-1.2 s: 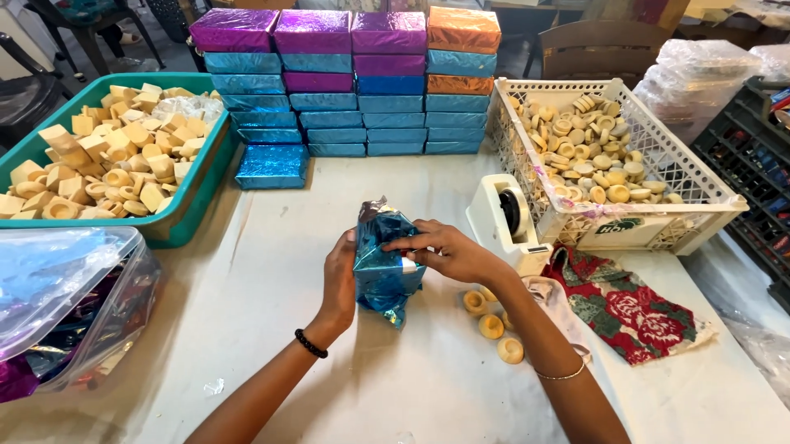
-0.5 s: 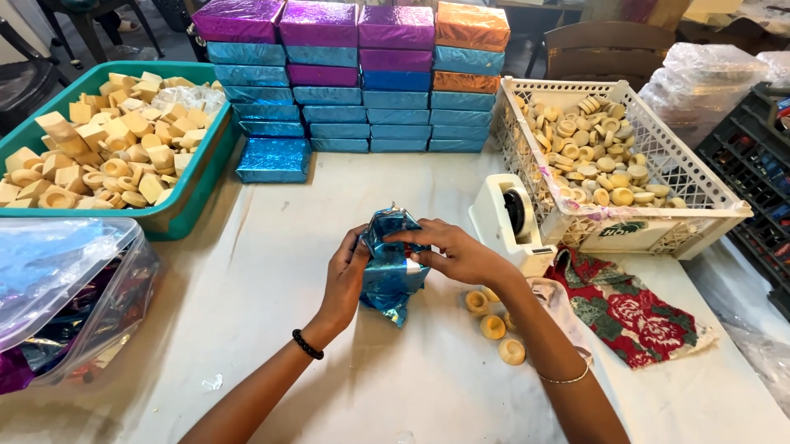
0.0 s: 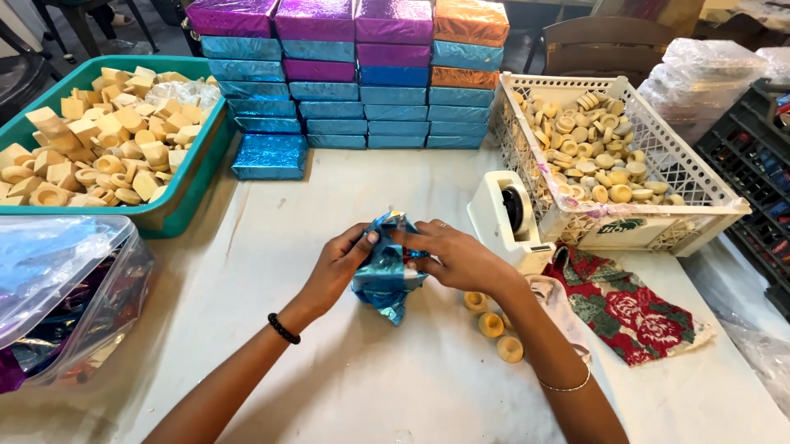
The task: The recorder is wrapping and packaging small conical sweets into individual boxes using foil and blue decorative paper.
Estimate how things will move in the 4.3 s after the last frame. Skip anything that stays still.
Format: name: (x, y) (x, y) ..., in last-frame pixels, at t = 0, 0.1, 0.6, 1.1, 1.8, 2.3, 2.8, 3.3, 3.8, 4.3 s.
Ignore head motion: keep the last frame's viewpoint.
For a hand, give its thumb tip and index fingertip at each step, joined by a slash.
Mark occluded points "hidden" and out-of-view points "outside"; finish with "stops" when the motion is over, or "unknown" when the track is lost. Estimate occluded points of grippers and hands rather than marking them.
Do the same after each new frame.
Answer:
left hand: (372, 235)/(387, 235) (375, 234)/(390, 234) (386, 240)/(390, 230) (385, 240)/(385, 231) (391, 239)/(391, 229) (392, 238)/(393, 227) (389, 239)/(396, 226) stops
right hand: (414, 266)/(389, 237) (413, 266)/(391, 235) (408, 266)/(401, 213) (411, 250)/(402, 228) (414, 237)/(411, 231) (403, 241)/(400, 228) (410, 237)/(409, 228) stops

